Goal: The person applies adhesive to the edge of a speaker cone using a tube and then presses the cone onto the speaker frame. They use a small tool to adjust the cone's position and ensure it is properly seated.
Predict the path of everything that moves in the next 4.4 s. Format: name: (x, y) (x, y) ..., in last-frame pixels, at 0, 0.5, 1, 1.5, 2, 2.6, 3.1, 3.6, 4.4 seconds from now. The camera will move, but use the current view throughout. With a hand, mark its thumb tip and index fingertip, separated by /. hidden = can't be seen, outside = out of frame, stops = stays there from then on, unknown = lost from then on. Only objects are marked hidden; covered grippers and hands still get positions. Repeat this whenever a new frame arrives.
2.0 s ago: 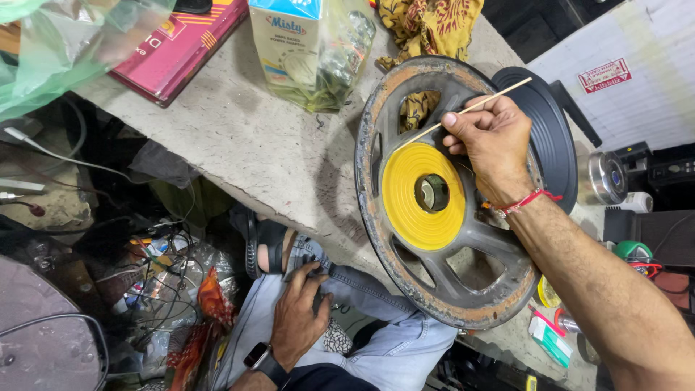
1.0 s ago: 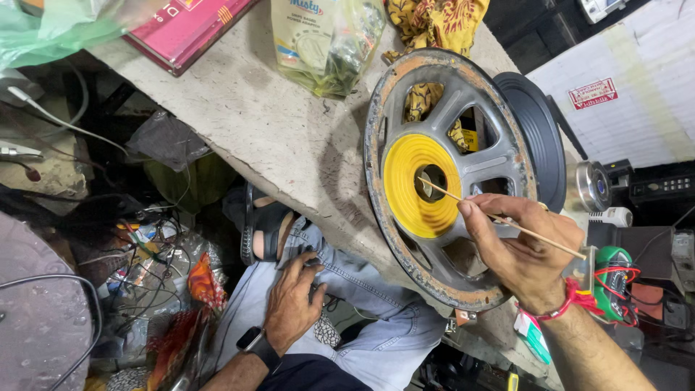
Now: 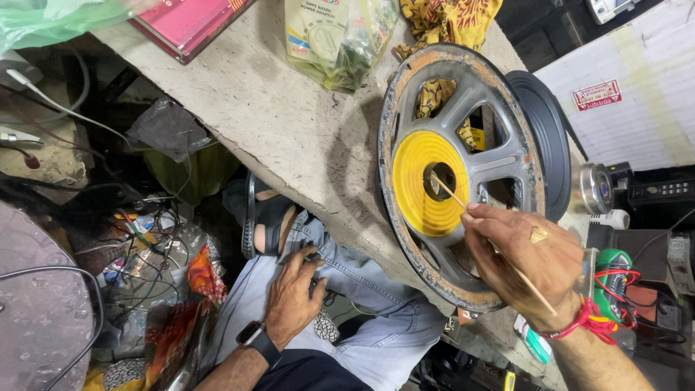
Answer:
thin wooden stick: (494, 244) (493, 248) (498, 256) (499, 260) (485, 251) (622, 289) (567, 286) hidden hidden
round metal speaker frame with yellow center: (456, 179) (456, 179) (456, 179) (456, 179) (456, 179) (494, 204) (474, 200) (493, 203) (476, 172)
left hand: (323, 282)/(320, 263) (323, 283)/(319, 264) (324, 282)/(320, 263) (323, 283)/(320, 263) (332, 280)/(323, 251) (449, 285)/(387, 201) (392, 201)/(398, 94) (429, 189)/(419, 125) (444, 82)/(435, 104)
right hand: (466, 224)/(479, 218) (461, 225)/(476, 225) (468, 232)/(480, 225) (466, 237)/(479, 232) (470, 237)/(476, 230) (595, 281)/(618, 272) (579, 282)/(593, 268) (586, 227)/(575, 232) (552, 207)/(539, 184)

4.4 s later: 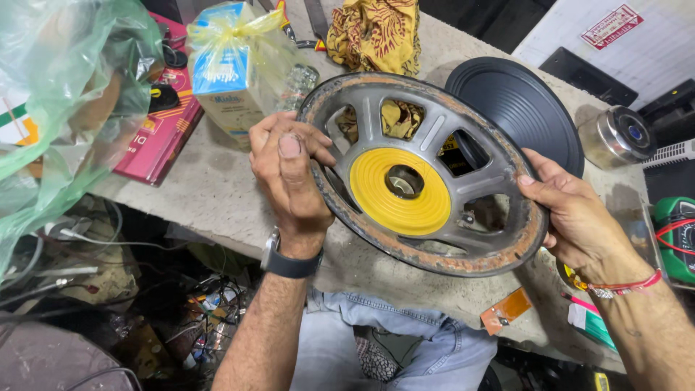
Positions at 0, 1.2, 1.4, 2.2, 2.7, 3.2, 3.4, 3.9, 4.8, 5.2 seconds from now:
round metal speaker frame with yellow center: (418, 176) (421, 182) (422, 182) (416, 190) (423, 192) (449, 173) (444, 180) (439, 191) (428, 197) (427, 195)
black ribbed speaker cone: (515, 119) (515, 119) (515, 119) (513, 126) (583, 88) (452, 165) (447, 174) (438, 182) (422, 189) (421, 191)
left hand: (292, 141)/(325, 146) (321, 118)/(340, 151) (323, 122)/(340, 157) (313, 183)/(330, 181) (313, 175)/(308, 147) (301, 160)/(318, 139) (299, 161)/(320, 160) (337, 179)/(327, 189) (334, 189)/(324, 199) (331, 197)/(325, 206)
right hand: (523, 176)/(507, 154) (523, 183)/(510, 160) (526, 184)/(519, 162) (531, 199)/(544, 141) (621, 163)/(613, 146) (569, 226)/(556, 206) (553, 229)/(535, 211) (544, 219)/(514, 205) (518, 217)/(491, 200) (519, 220)/(490, 201)

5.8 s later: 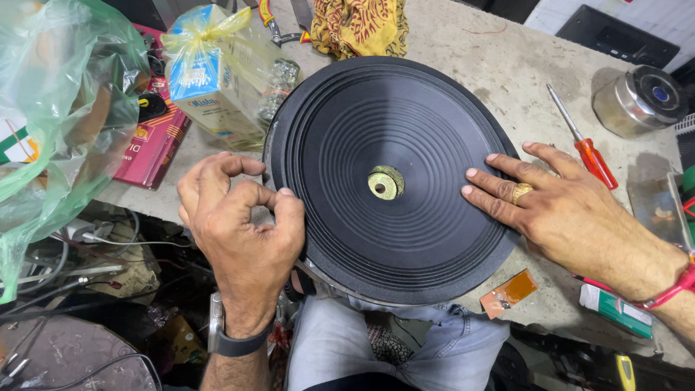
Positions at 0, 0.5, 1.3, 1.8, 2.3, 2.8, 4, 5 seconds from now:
round metal speaker frame with yellow center: (386, 185) (385, 188) (386, 190) (386, 190) (387, 190) (387, 189) (392, 165) (392, 165)
black ribbed speaker cone: (393, 180) (393, 183) (394, 185) (394, 185) (394, 185) (395, 185) outside outside
red-handled screwdriver: (582, 141) (582, 141) (582, 141) (582, 141) (582, 141) (582, 141) (590, 118) outside
left hand: (283, 200)/(276, 209) (278, 186)/(271, 197) (279, 182)/(267, 194) (277, 190)/(267, 203) (277, 191)/(268, 201) (276, 189)/(268, 201) outside outside
right hand: (519, 219)/(465, 187) (502, 253)/(463, 202) (516, 234)/(465, 195) (523, 233)/(465, 193) (522, 240)/(465, 197) (524, 244)/(466, 203) (605, 119)/(603, 121) outside

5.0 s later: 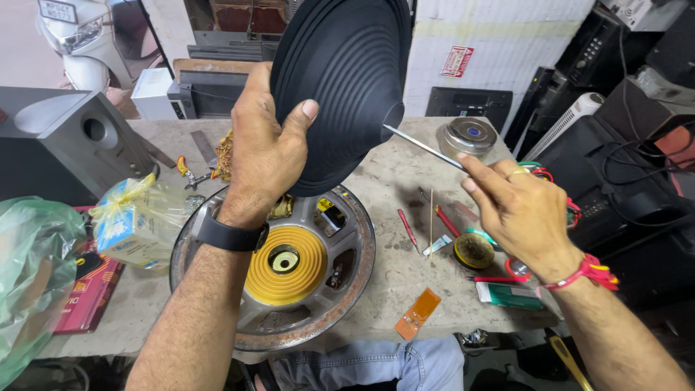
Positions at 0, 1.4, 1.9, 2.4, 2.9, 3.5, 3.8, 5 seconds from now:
black ribbed speaker cone: (340, 92) (322, 90) (329, 93) (325, 115) (233, 155) (272, 261) (267, 257) (278, 253)
red-handled screwdriver: (462, 167) (459, 171) (418, 203) (419, 210) (456, 186) hidden hidden hidden
left hand: (312, 101)/(295, 67) (294, 113)/(279, 108) (283, 122)/(267, 118) (288, 134)/(267, 133) (195, 182)/(196, 175) (246, 335)/(243, 339) (242, 339)/(244, 326) (264, 352)/(260, 326)
right hand: (468, 182)/(465, 160) (454, 195)/(441, 171) (439, 216)/(421, 199) (448, 223)/(425, 206) (453, 192)/(450, 182) (357, 212)/(344, 183) (341, 201)/(330, 173) (341, 184)/(331, 161)

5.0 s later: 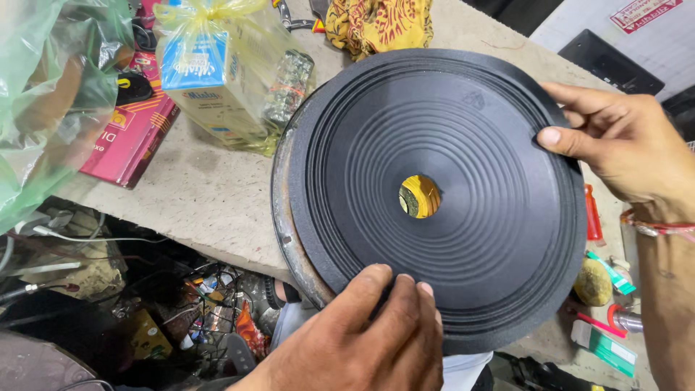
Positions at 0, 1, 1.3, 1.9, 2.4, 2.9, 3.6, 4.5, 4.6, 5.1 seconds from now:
round metal speaker frame with yellow center: (410, 201) (410, 201) (410, 201) (410, 201) (410, 201) (410, 201) (410, 201) (427, 209) (435, 208) (417, 211)
black ribbed speaker cone: (432, 200) (423, 213) (423, 213) (424, 213) (422, 215) (423, 216) (420, 214) (433, 210) (440, 210) (421, 212)
left hand: (421, 358)/(422, 318) (399, 346)/(405, 321) (403, 349)/(407, 321) (392, 343)/(398, 316) (365, 326)/(368, 298) (385, 359)/(387, 323) (391, 333)/(375, 299) (299, 155)/(302, 110) (328, 109)/(347, 77) (311, 158)/(290, 120)
right hand: (543, 133)/(540, 88) (517, 162)/(517, 113) (521, 164)/(517, 116) (526, 187)/(531, 144) (522, 217)/(536, 146) (516, 192)/(524, 135) (511, 195)/(517, 164) (545, 238)/(535, 251) (540, 280)/(529, 295) (555, 231)/(534, 218)

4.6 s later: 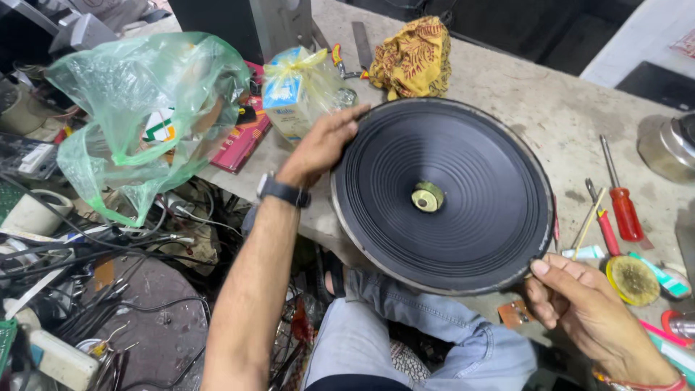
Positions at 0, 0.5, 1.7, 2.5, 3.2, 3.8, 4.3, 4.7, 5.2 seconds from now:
round metal speaker frame with yellow center: (438, 197) (422, 197) (429, 198) (431, 194) (430, 197) (427, 195) (421, 184) stops
black ribbed speaker cone: (440, 195) (423, 195) (430, 197) (432, 195) (431, 198) (429, 197) (424, 185) (426, 194) (422, 186)
left hand: (355, 126)/(369, 104) (340, 157)/(328, 135) (348, 179)/(341, 146) (359, 174)/(330, 138) (362, 179)/(331, 146) (359, 181)/(324, 149) (382, 191)/(340, 123) (397, 216)/(358, 142) (398, 223)/(360, 144)
right hand: (541, 263)/(534, 277) (547, 216)/(534, 210) (550, 178)/(529, 168) (520, 206)/(523, 186) (513, 201)/(506, 183) (509, 197)/(502, 180) (509, 200)/(532, 142) (482, 216)/(511, 168) (476, 207)/(507, 155)

